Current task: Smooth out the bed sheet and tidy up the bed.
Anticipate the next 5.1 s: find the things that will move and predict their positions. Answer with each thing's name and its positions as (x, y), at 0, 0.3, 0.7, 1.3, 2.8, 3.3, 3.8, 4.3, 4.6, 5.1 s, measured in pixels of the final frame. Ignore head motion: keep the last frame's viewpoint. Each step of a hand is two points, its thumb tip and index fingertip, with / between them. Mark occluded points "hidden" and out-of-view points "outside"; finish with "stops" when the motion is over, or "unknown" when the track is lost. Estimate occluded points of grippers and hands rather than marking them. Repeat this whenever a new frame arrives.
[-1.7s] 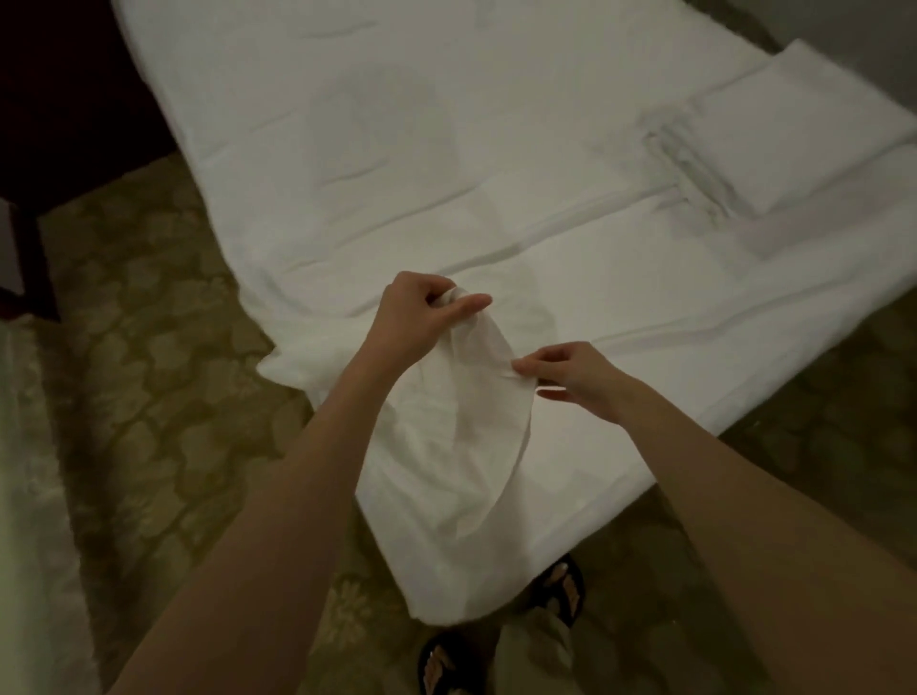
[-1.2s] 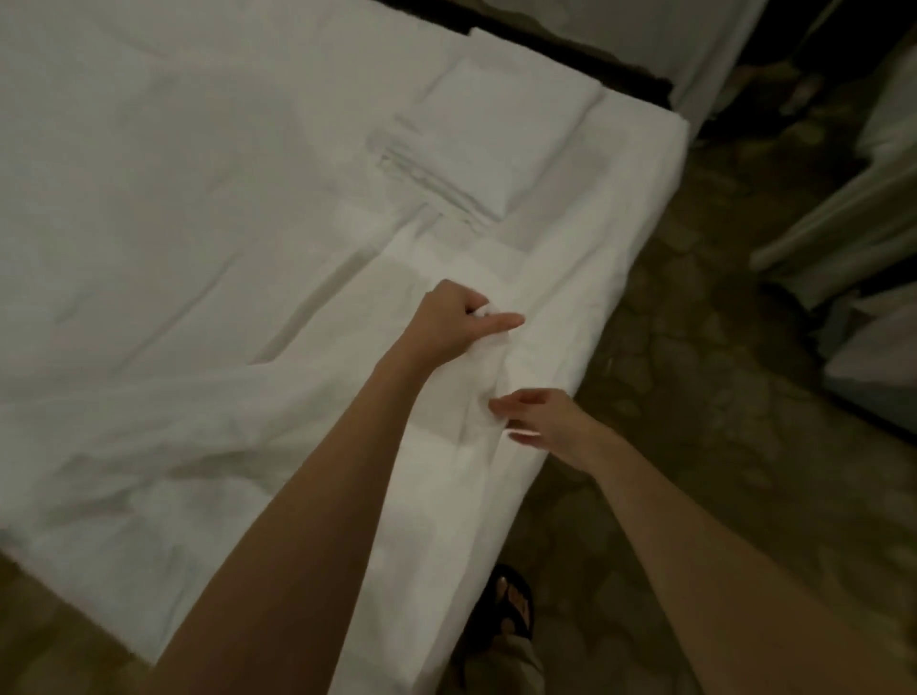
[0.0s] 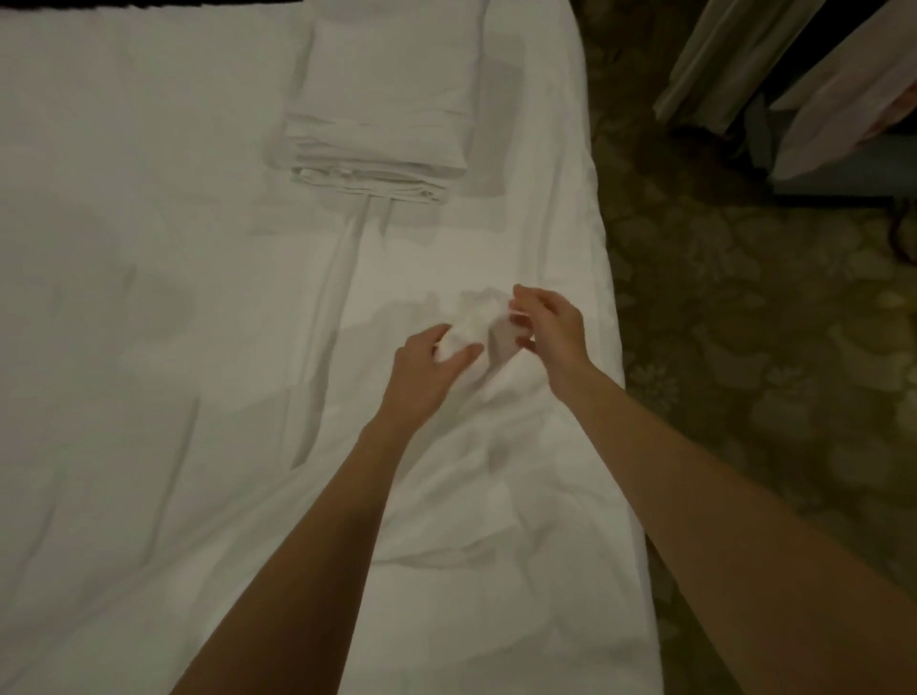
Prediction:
white bed sheet: (444, 473) (437, 434) (466, 426) (521, 440) (421, 434) (431, 489) (420, 569) (433, 598) (436, 601) (458, 611)
left hand: (483, 345)/(468, 342) (437, 278)/(420, 315) (480, 271)/(449, 292) (580, 349)/(561, 361) (565, 386)/(549, 341) (551, 552)/(535, 498) (590, 687)/(554, 635) outside outside outside/(603, 680)
right hand: (514, 291)/(514, 296) (516, 305)/(547, 309) (548, 406)/(556, 429) (580, 327)/(580, 346) (619, 344)/(596, 363) (609, 523)/(610, 540) (620, 657)/(631, 674) outside outside (639, 684)/outside

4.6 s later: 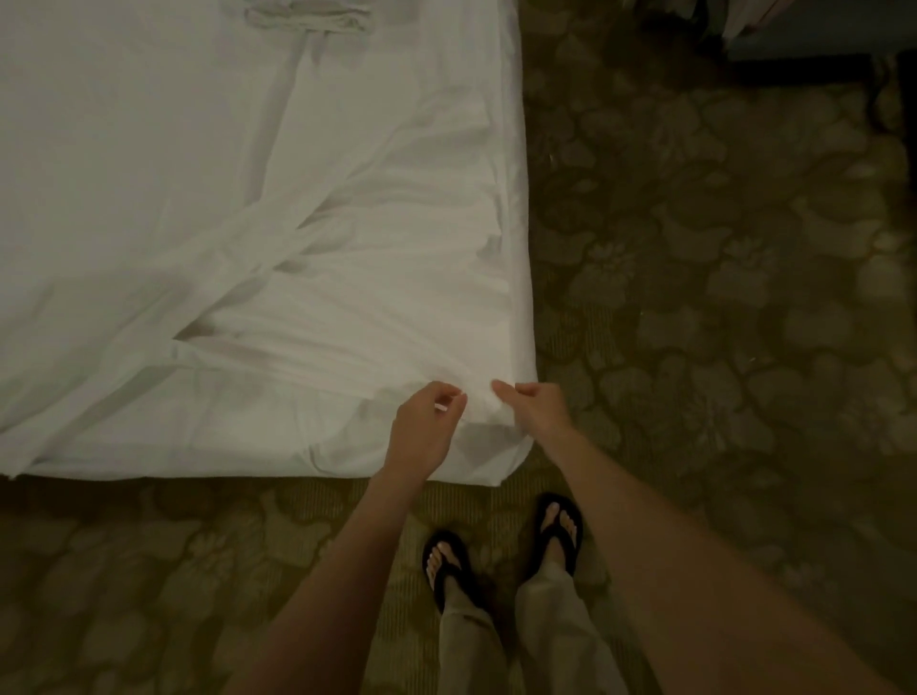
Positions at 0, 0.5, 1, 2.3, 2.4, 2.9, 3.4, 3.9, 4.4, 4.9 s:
white bed sheet: (322, 279) (338, 286) (322, 275) (395, 210) (400, 228) (414, 280) (365, 280) (352, 283) (388, 267) (389, 247)
left hand: (460, 393)/(458, 392) (471, 362)/(466, 363) (439, 240)/(435, 243) (450, 81)/(448, 46) (466, 128)/(470, 103) (482, 184)/(479, 158) (487, 279)/(483, 246) (471, 238)/(463, 205) (398, 121)/(389, 102) (385, 90)/(378, 112)
right hand: (490, 382)/(496, 398) (498, 367)/(505, 394) (498, 260)/(497, 288) (496, 106)/(495, 134) (496, 126)/(494, 158) (484, 277)/(486, 307) (467, 425)/(469, 443) (504, 305)/(500, 323) (496, 153)/(492, 171) (488, 115)/(488, 132)

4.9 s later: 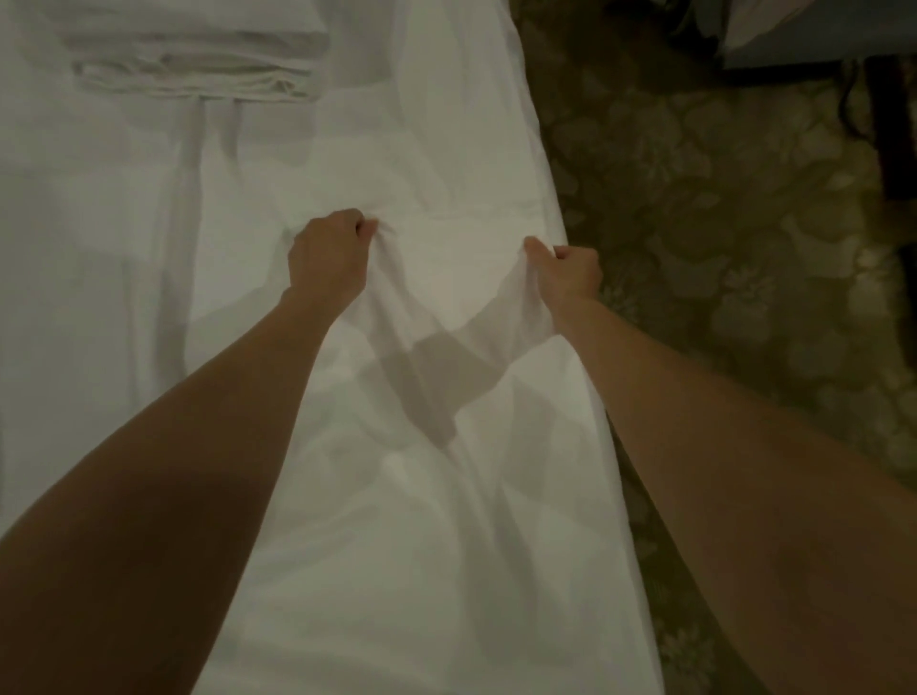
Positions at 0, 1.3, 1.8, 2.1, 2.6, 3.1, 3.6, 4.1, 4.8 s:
white bed sheet: (408, 444) (286, 636) (77, 667) outside outside outside outside outside outside
left hand: (364, 210)/(353, 235) outside/(401, 632) outside outside outside outside outside outside outside
right hand: (527, 237)/(530, 262) (608, 625)/(624, 597) outside outside outside outside outside outside (54, 198)/(22, 258)

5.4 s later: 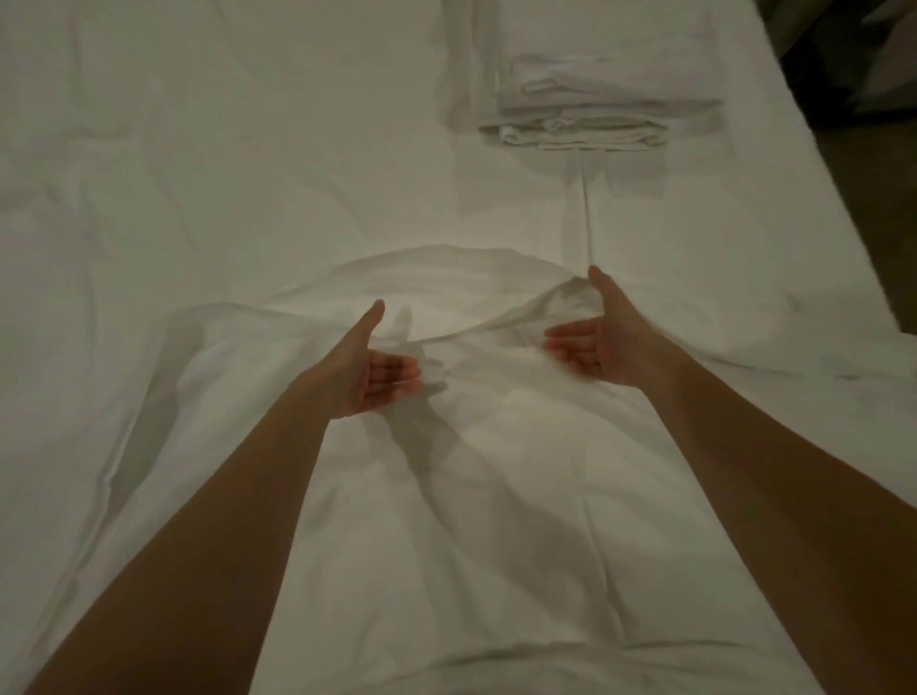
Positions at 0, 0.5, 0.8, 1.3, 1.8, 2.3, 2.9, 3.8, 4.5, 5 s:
white bed sheet: (473, 459) (489, 404) (513, 387) (653, 403) (638, 377) (643, 430) (616, 512) (603, 572) (617, 584) (679, 557)
left hand: (389, 303)/(417, 371) (378, 226)/(405, 239) (495, 227)/(517, 246) (710, 237)/(706, 270) (706, 231)/(697, 232) (641, 390)/(633, 376) outside outside outside outside
right hand: (583, 273)/(547, 342) (605, 205)/(588, 227) (615, 202)/(592, 224) (818, 271)/(803, 278) (758, 242)/(784, 223) (740, 381)/(757, 343) (736, 683)/outside outside outside outside/(887, 690)

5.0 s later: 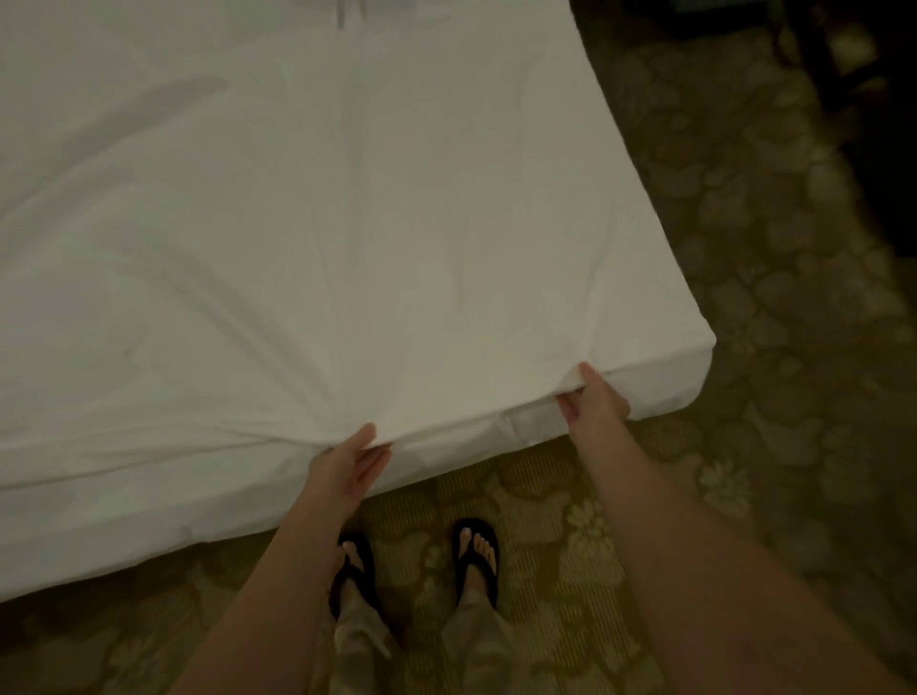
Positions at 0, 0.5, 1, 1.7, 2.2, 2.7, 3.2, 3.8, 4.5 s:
white bed sheet: (372, 251) (370, 254) (280, 268) (34, 341) outside outside outside outside outside
left hand: (381, 431)/(378, 432) (358, 430)/(352, 427) (212, 433)/(203, 441) outside outside outside outside outside outside
right hand: (572, 357)/(574, 368) (623, 347)/(621, 357) (315, 409)/(329, 417) (128, 474)/(120, 506) outside outside outside outside outside

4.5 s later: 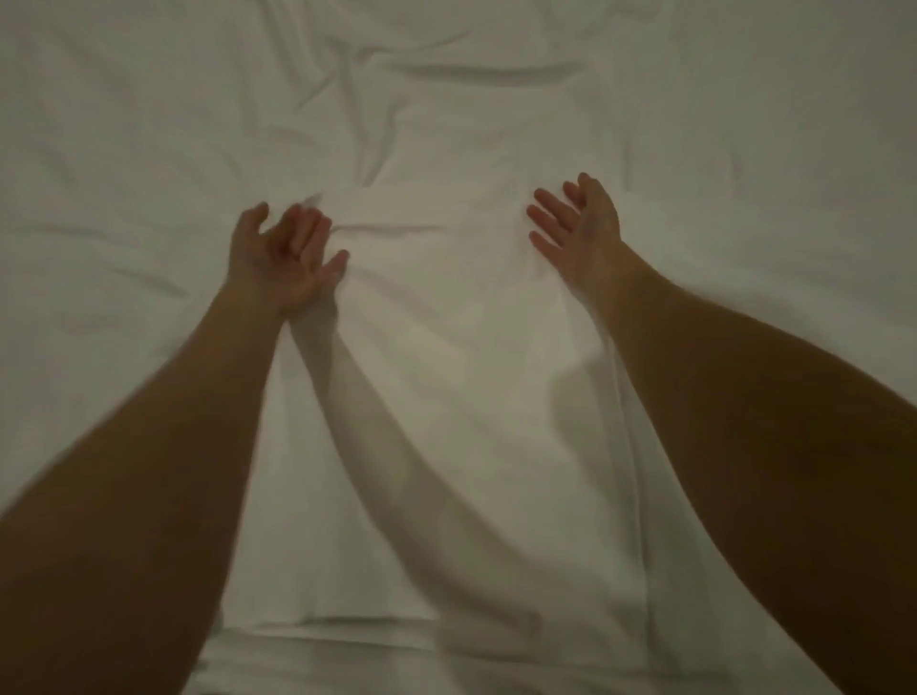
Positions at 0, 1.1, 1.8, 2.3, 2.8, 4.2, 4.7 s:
white bed sheet: (444, 387) (524, 525) (568, 575) (578, 572) (708, 603) (655, 590) (395, 643)
left hand: (282, 202)/(307, 208) (418, 672)/(434, 677) outside outside outside outside outside
right hand: (570, 180)/(551, 185) (607, 662)/(580, 675) outside outside outside outside outside

